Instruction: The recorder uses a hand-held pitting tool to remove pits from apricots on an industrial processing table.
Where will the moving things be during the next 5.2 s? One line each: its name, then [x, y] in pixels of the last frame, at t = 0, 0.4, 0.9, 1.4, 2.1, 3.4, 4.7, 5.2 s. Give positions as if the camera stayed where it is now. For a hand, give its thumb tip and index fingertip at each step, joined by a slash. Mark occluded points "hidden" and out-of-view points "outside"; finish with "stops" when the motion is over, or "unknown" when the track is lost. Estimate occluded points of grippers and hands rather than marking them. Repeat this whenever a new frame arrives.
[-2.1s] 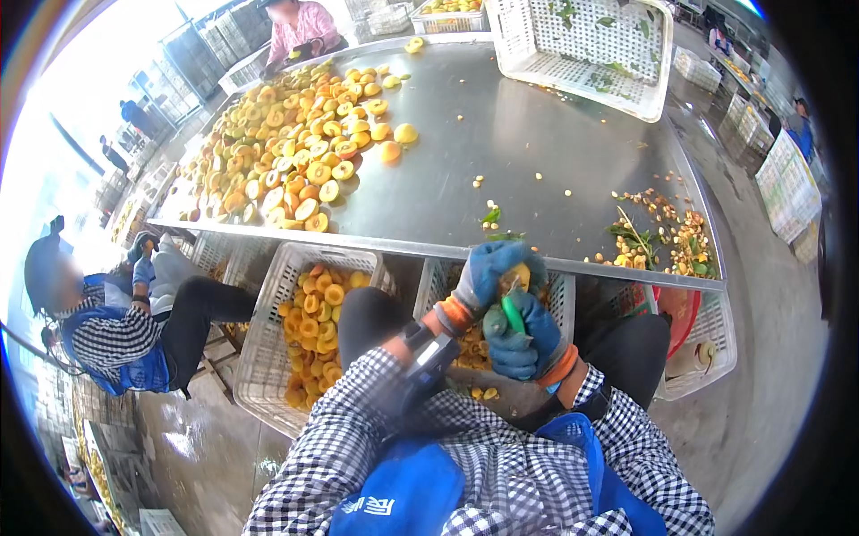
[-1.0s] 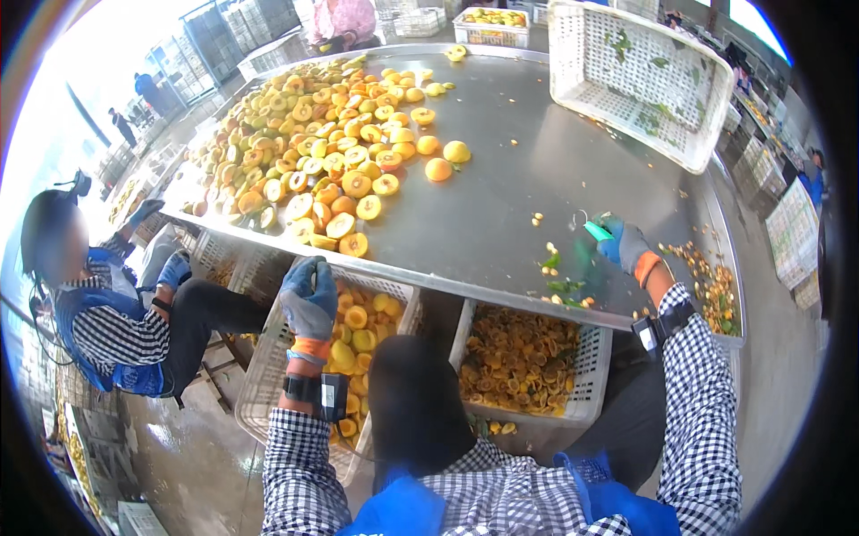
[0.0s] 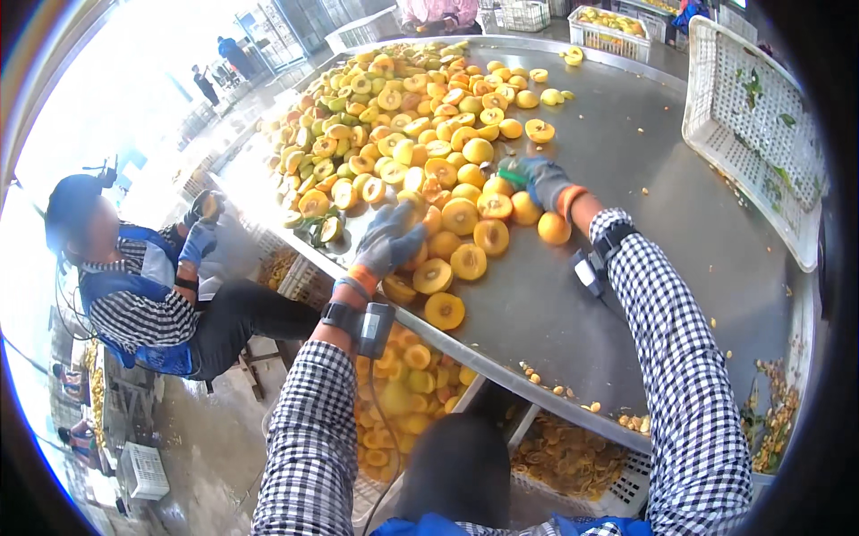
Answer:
green-handled pitting tool: [511, 176] [582, 249] [693, 319] [649, 432] [611, 438] [608, 492] [606, 487] [622, 493]
apricot half: hidden [490, 255] [645, 348] [618, 407] [583, 403] [608, 429] [611, 454] [638, 440]
small bunch of apricot halves: [467, 234] [549, 308] [543, 288] stops
left hand: [424, 231]/[415, 206] [511, 273]/[486, 231] [628, 373]/[636, 287] [622, 398]/[639, 372] [605, 405]/[604, 368] [633, 427]/[630, 410] [632, 446]/[641, 442] [661, 412]/[661, 414]
right hand: [517, 177]/[501, 164] [589, 257]/[574, 243] [664, 332]/[651, 317] [621, 454]/[640, 426] [598, 450]/[615, 433] [606, 471]/[578, 480] [617, 461]/[588, 499] [639, 471]/[615, 510]

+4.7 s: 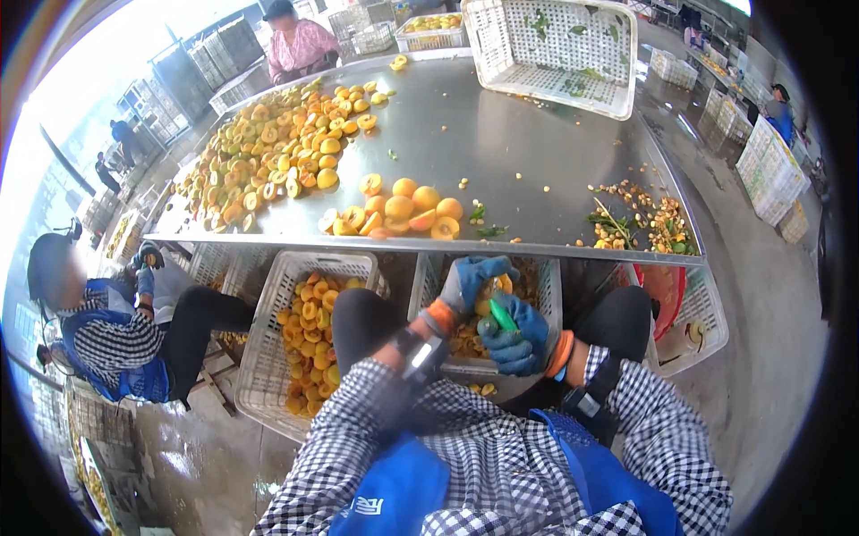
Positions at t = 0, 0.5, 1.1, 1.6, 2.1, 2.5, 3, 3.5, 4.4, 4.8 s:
green-handled pitting tool: [501, 314] [504, 299] [509, 309] [596, 373] [512, 211] [493, 226] [466, 255] [451, 261] [457, 256] [460, 252]
apricot half: [493, 292] [503, 269] [367, 269] hidden hidden hidden hidden hidden hidden hidden
apricot half: [423, 220] [423, 220] [423, 220] [452, 231] [487, 244] [466, 246] [449, 239] [441, 241] [439, 242] [442, 235]
left hand: [505, 279]/[512, 274] [500, 237]/[512, 247] [357, 246]/[356, 235] [432, 216]/[425, 199] [483, 238]/[494, 203] [454, 221]/[464, 222] [461, 228]/[462, 218] [441, 221]/[453, 223] [453, 240]/[456, 223] [442, 215]/[456, 203]
right hand: [498, 294]/[488, 325] [509, 280]/[505, 312] [494, 313]/[500, 320] [583, 385]/[576, 373] [509, 227]/[501, 226] [484, 234]/[484, 219] [458, 258]/[471, 264] [446, 266]/[446, 266] [457, 257]/[468, 258] [455, 260]/[465, 261]

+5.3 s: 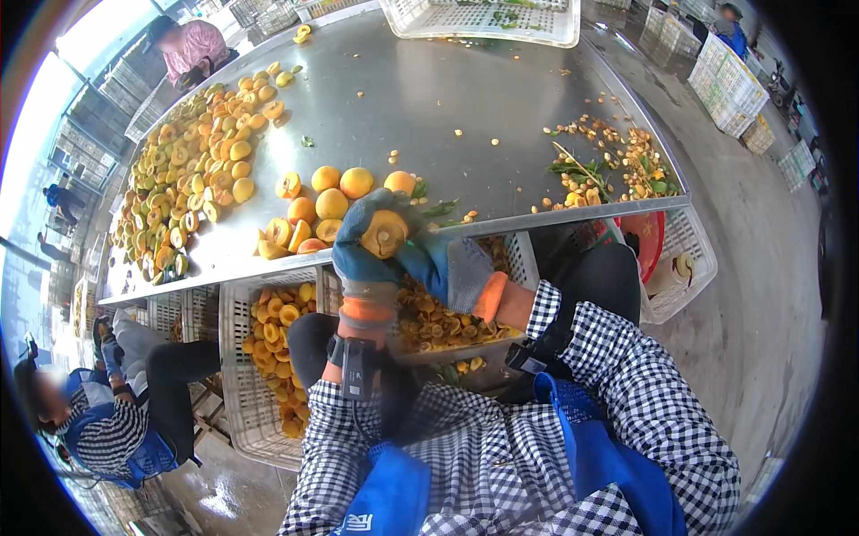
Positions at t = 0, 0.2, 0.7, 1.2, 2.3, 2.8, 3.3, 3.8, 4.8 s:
green-handled pitting tool: [407, 251] [402, 250] [412, 272] [423, 295] [438, 302] [422, 296] [396, 270] [399, 280] [361, 276]
apricot half: [384, 233] [379, 233] [394, 238] [410, 247] [313, 282] hidden hidden hidden hidden
apricot half: [272, 249] [272, 249] [272, 249] [272, 249] [272, 249] [284, 235] [364, 267] [376, 277] [322, 284]
left hand: [364, 208]/[384, 196] [356, 212]/[377, 198] [385, 212]/[400, 214] [430, 252]/[427, 237] [302, 253]/[311, 252] [283, 228]/[278, 214] [351, 242]/[362, 225] [383, 257]/[379, 246] [290, 261]/[331, 235]
right hand: [402, 255]/[408, 246] [395, 259]/[397, 258] [399, 260]/[387, 263] [407, 307]/[394, 277] [419, 291]/[421, 316] [414, 315]/[418, 297] [390, 277]/[402, 276] [391, 289]/[406, 282] [361, 290]/[365, 266]

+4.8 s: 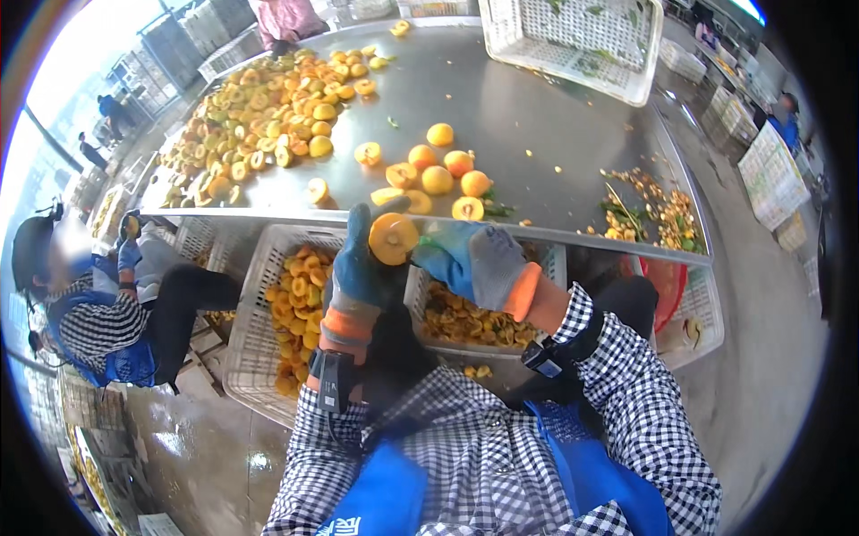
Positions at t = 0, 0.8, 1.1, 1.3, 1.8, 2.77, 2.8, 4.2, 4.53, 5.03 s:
green-handled pitting tool: [425, 243] [449, 270] [455, 319] [479, 334] [480, 327] [476, 331] [480, 331] [499, 292] [496, 272] [484, 233]
apricot half: [392, 237] [434, 266] [455, 271] [462, 292] [476, 277] [472, 290] [469, 297] hidden [489, 200] [471, 212]
left hand: [366, 211]/[403, 205] [432, 264]/[441, 225] [446, 250]/[455, 248] [459, 262]/[464, 274] [471, 251]/[472, 261] [483, 252]/[490, 272] [483, 251]/[490, 271] [487, 215]/[494, 242] [489, 208]/[500, 232] [482, 228]/[487, 233]
right hand: [423, 253]/[430, 237] [446, 282]/[455, 279] [455, 319]/[448, 315] [459, 342]/[454, 336] [466, 342]/[457, 310] [469, 299]/[450, 342] [474, 297]/[454, 343] [485, 283]/[467, 293] [487, 264]/[475, 269] [483, 235]/[485, 225]

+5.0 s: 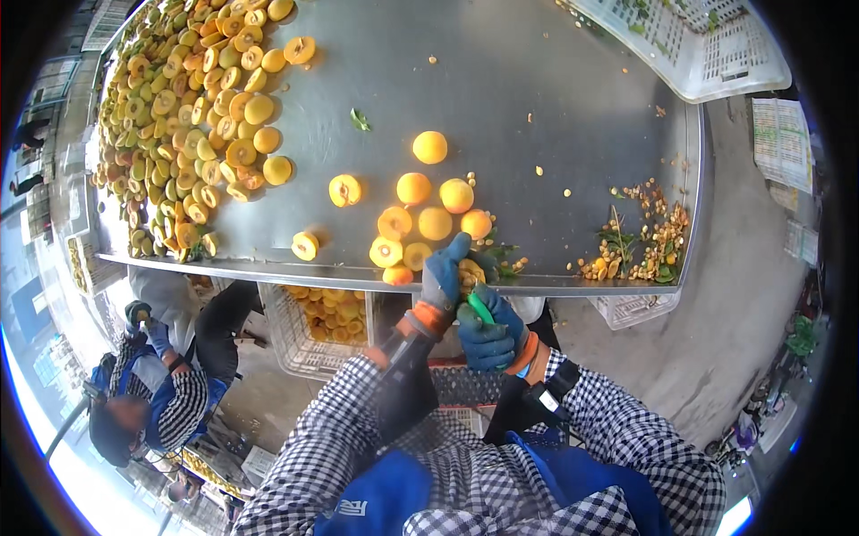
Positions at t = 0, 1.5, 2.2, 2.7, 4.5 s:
green-handled pitting tool: [481, 308] hidden hidden hidden [589, 182]
large heap of yellow and green apricot halves: [188, 147] [163, 111] [186, 138] [201, 106] [387, 157]
left hand: [478, 261]/[481, 254] [239, 127]/[211, 112] [130, 117]/[124, 114] [193, 105]/[186, 92] [256, 108]/[251, 86]
right hand: [479, 288]/[483, 322] [367, 39]/[366, 6] [377, 51]/[373, 17] [385, 53]/[385, 17] [460, 72]/[453, 60]

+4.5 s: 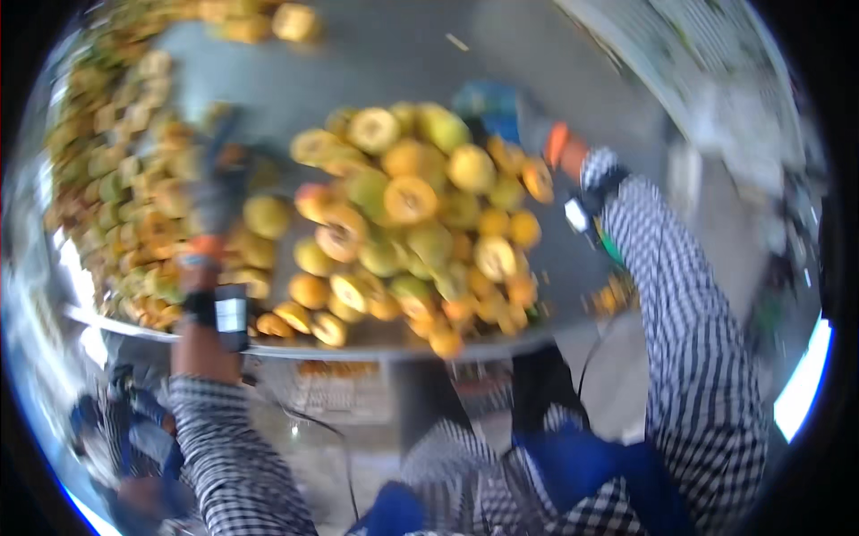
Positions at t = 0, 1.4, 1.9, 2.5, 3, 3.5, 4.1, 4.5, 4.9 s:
green-handled pitting tool: [608, 244] [595, 200] [620, 277] [606, 327] [560, 360] [534, 381] [522, 364] [514, 355] [489, 375]
apricot half: hidden hidden hidden hidden [537, 351] [499, 349] [497, 345] [490, 331] [456, 360]
large heap of yellow and green apricot halves: [409, 214] [471, 231] [457, 186] stops
left hand: [244, 147]/[234, 115] [531, 212]/[524, 172] [527, 329]/[535, 313] [541, 351]/[559, 341] [556, 363]/[552, 336] [505, 342]/[514, 329] [497, 347]/[508, 317] [488, 331]/[498, 309] [448, 365]/[455, 349]
right hand: [486, 111]/[476, 91] [583, 200]/[580, 175] [593, 279]/[603, 257] [580, 310]/[583, 282] [551, 341]/[541, 322] [517, 367]/[520, 345] [506, 354]/[513, 343] [498, 355]/[502, 340] [476, 380]/[479, 363]

